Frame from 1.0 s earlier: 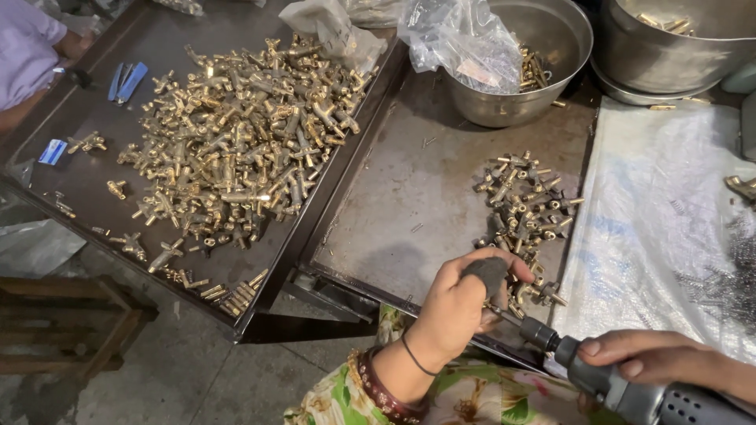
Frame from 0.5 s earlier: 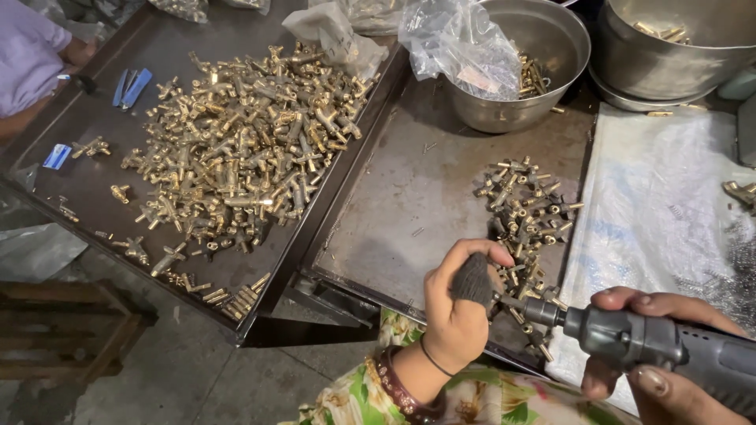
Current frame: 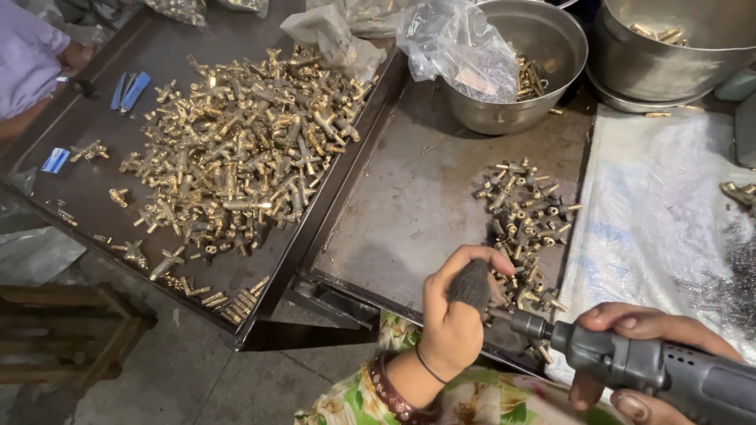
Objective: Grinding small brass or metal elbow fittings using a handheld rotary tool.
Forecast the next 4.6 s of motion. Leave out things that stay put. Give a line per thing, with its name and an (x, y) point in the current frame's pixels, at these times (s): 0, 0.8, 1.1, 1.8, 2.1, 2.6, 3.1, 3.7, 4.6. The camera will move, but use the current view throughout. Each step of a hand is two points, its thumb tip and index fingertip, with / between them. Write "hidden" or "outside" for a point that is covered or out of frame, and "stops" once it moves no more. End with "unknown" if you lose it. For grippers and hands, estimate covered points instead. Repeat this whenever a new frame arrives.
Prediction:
gray handheld rotary tool: (656, 366) (663, 331) (634, 346) (660, 360) (661, 332) (659, 324) (660, 329) (658, 341) (653, 358)
small brass elbow fitting: hidden (627, 357) (576, 332) (485, 288) (486, 293) (492, 299) (490, 296) (487, 293) hidden
left hand: (474, 271)/(501, 264) (655, 383)/(636, 291) (567, 304)/(588, 290) (481, 246)/(511, 276) (482, 254)/(507, 269) (482, 266)/(509, 272) (482, 264)/(510, 270) (480, 268)/(507, 269) (640, 408)/(651, 318)
right hand: (610, 385)/(621, 324) (587, 365)/(588, 329) (573, 364)/(580, 325) (615, 383)/(627, 326) (643, 365)/(637, 306) (645, 340)/(629, 289) (642, 353)/(630, 296) (626, 370)/(641, 294) (574, 357)/(586, 306)

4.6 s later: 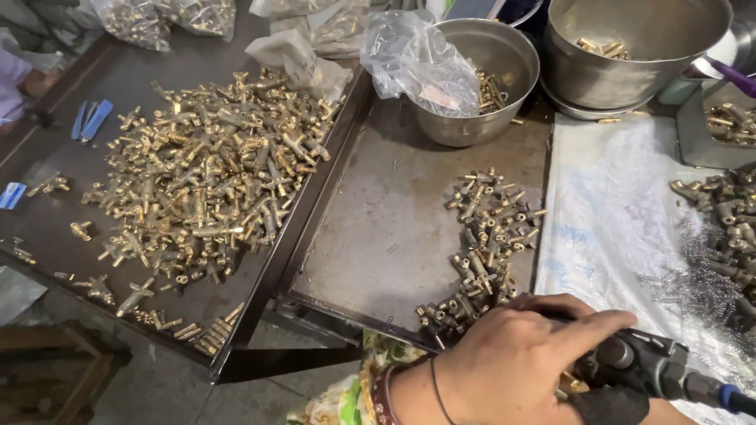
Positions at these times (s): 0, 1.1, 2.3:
small brass elbow fitting: (572, 382) (474, 297) (470, 302)
left hand: (607, 404)/(611, 316) (469, 260)/(495, 274) (469, 261)/(494, 275)
right hand: (549, 359)/(556, 308) (598, 361)/(614, 305) (590, 371)/(605, 312)

